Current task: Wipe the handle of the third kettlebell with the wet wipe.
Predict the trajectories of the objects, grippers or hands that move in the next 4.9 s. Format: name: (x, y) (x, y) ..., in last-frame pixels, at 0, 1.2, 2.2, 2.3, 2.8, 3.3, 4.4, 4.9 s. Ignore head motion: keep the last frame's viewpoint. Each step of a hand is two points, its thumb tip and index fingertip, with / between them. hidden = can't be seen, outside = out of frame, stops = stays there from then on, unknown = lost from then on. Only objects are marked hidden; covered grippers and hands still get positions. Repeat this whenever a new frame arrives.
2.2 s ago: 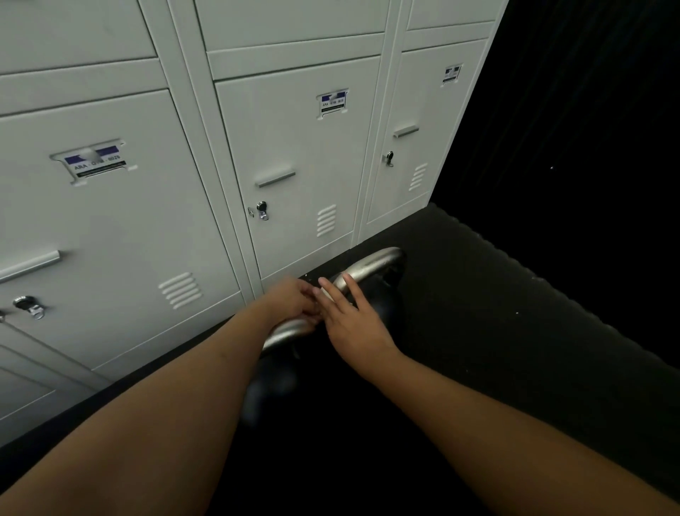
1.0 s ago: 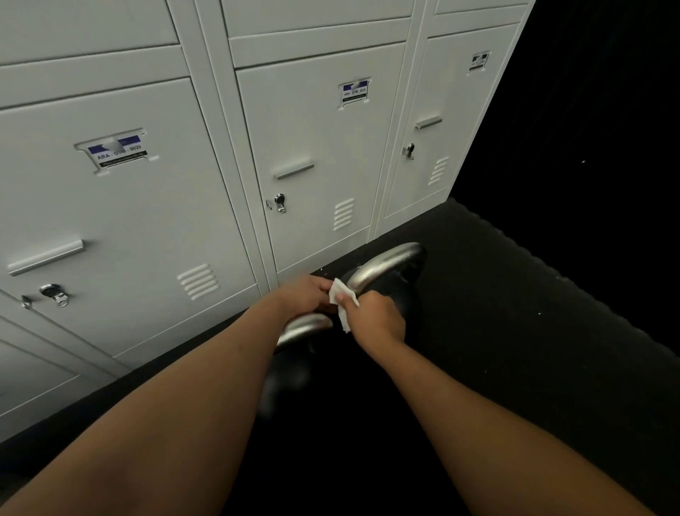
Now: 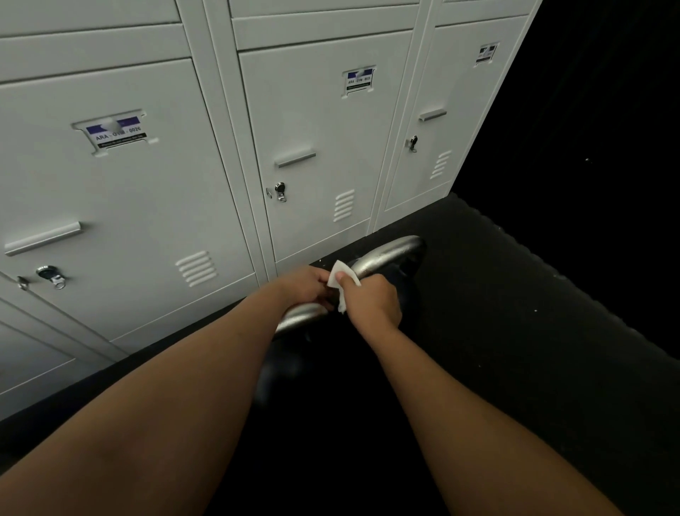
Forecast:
white wet wipe: (342, 281) (351, 272) (347, 277) (358, 292) (351, 276) (351, 273) (353, 284) (357, 262)
left hand: (329, 297)/(341, 296) (336, 289)/(342, 293) (340, 295)/(347, 289) (345, 297)/(354, 284) (344, 291)/(350, 290) (347, 293)/(352, 289) (347, 291)/(355, 284) (345, 293)/(359, 281)
right hand: (341, 271)/(354, 288) (346, 261)/(364, 286) (345, 266)/(351, 290) (354, 280)/(357, 303) (350, 266)/(353, 284) (354, 261)/(358, 279) (348, 279)/(351, 296) (361, 248)/(363, 261)

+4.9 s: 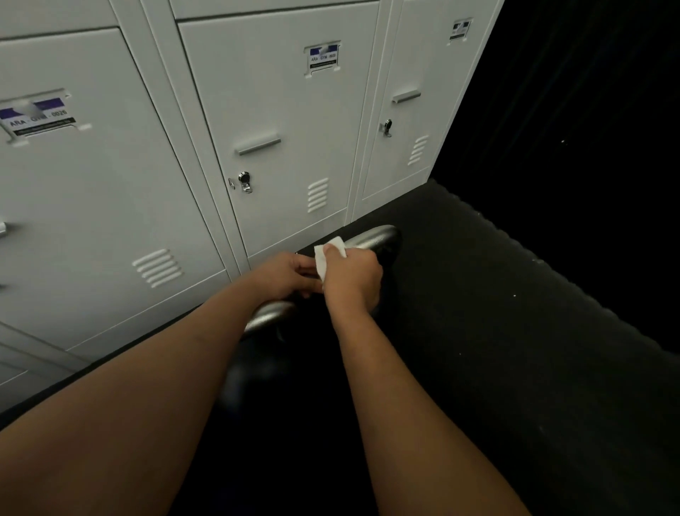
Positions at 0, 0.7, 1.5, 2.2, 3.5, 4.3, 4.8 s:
white wet wipe: (328, 255) (317, 257) (344, 266) hidden (370, 217) (352, 255) (340, 251)
left hand: (318, 289)/(332, 276) (309, 292)/(323, 287) (307, 288)/(317, 282) (305, 286)/(310, 287) (357, 197)/(366, 225) (354, 237)/(354, 241) (343, 242)/(356, 244)
right hand: (332, 240)/(335, 253) (319, 257)/(334, 235) (372, 304)/(351, 282) (313, 271)/(311, 262) (361, 233)/(356, 205) (352, 255)/(357, 232) (344, 244)/(346, 242)

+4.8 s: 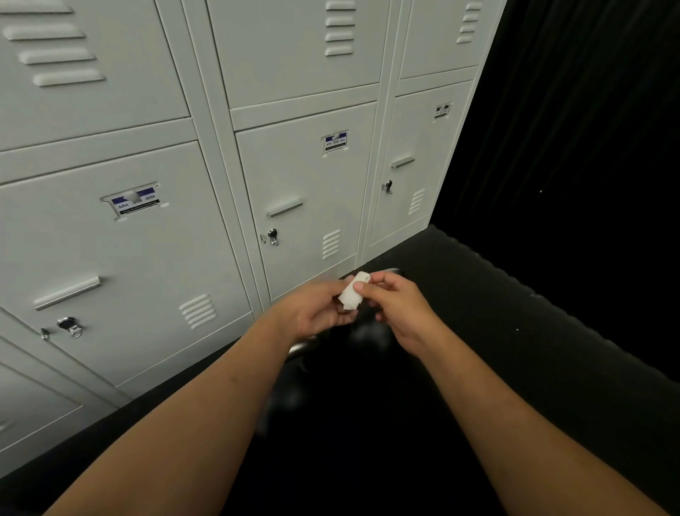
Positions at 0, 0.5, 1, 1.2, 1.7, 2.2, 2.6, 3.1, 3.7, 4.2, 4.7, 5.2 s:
white wet wipe: (354, 291) (368, 303) (366, 302) (356, 300) (341, 287) (345, 288) (355, 283) (351, 286) (347, 289) (359, 297) (365, 293) (384, 285)
left hand: (357, 283)/(367, 285) (368, 281)/(378, 283) (356, 283)/(361, 279) (335, 298)/(348, 292) (344, 318)/(355, 306) (344, 315)/(354, 306) (354, 309)/(358, 300) (334, 307)/(339, 308) (352, 312)/(358, 304) (353, 294)/(364, 289) (359, 290)/(365, 288) (361, 290)/(365, 290)
right hand: (358, 285)/(359, 284) (364, 300)/(364, 291) (362, 296)/(363, 287) (359, 306)/(356, 295) (343, 299)/(340, 293) (335, 292)/(342, 299) (344, 289)/(346, 297) (342, 277)/(339, 271) (347, 297)/(339, 293) (364, 300)/(359, 287) (372, 290)/(368, 284) (385, 284)/(381, 279)

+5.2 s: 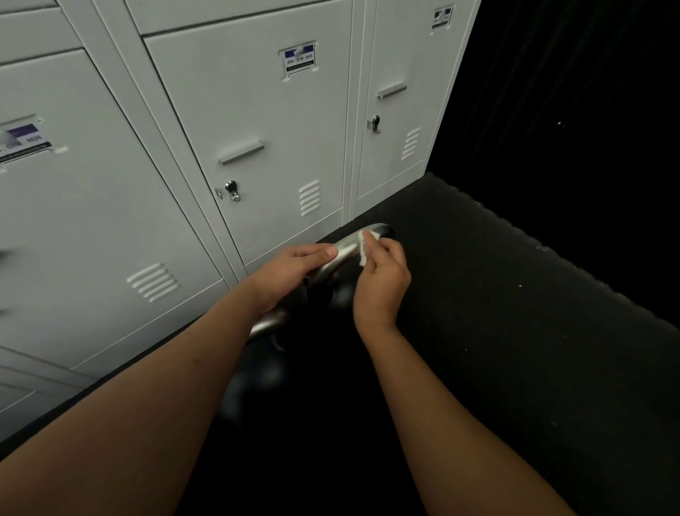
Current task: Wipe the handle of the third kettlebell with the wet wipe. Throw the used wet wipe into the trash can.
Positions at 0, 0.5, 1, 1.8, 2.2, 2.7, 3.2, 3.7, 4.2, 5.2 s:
white wet wipe: (367, 245) (375, 235) (358, 224) (349, 229) (345, 232) (394, 227) (383, 254) (353, 258) (279, 266) hidden
left hand: (338, 252)/(345, 252) (336, 253)/(345, 253) (334, 257)/(338, 267) (317, 296)/(320, 290) (317, 298)/(318, 291) (321, 301)/(322, 293) (321, 301)/(323, 290) (320, 298)/(320, 289) (277, 281)/(281, 281) unknown
right hand: (368, 244)/(363, 238) (381, 231)/(375, 231) (366, 223)/(363, 218) (315, 245)/(317, 244) (353, 234)/(345, 225) (402, 232)/(393, 225) (383, 257)/(393, 248) (358, 264)/(350, 249) (281, 280)/(272, 263) unknown

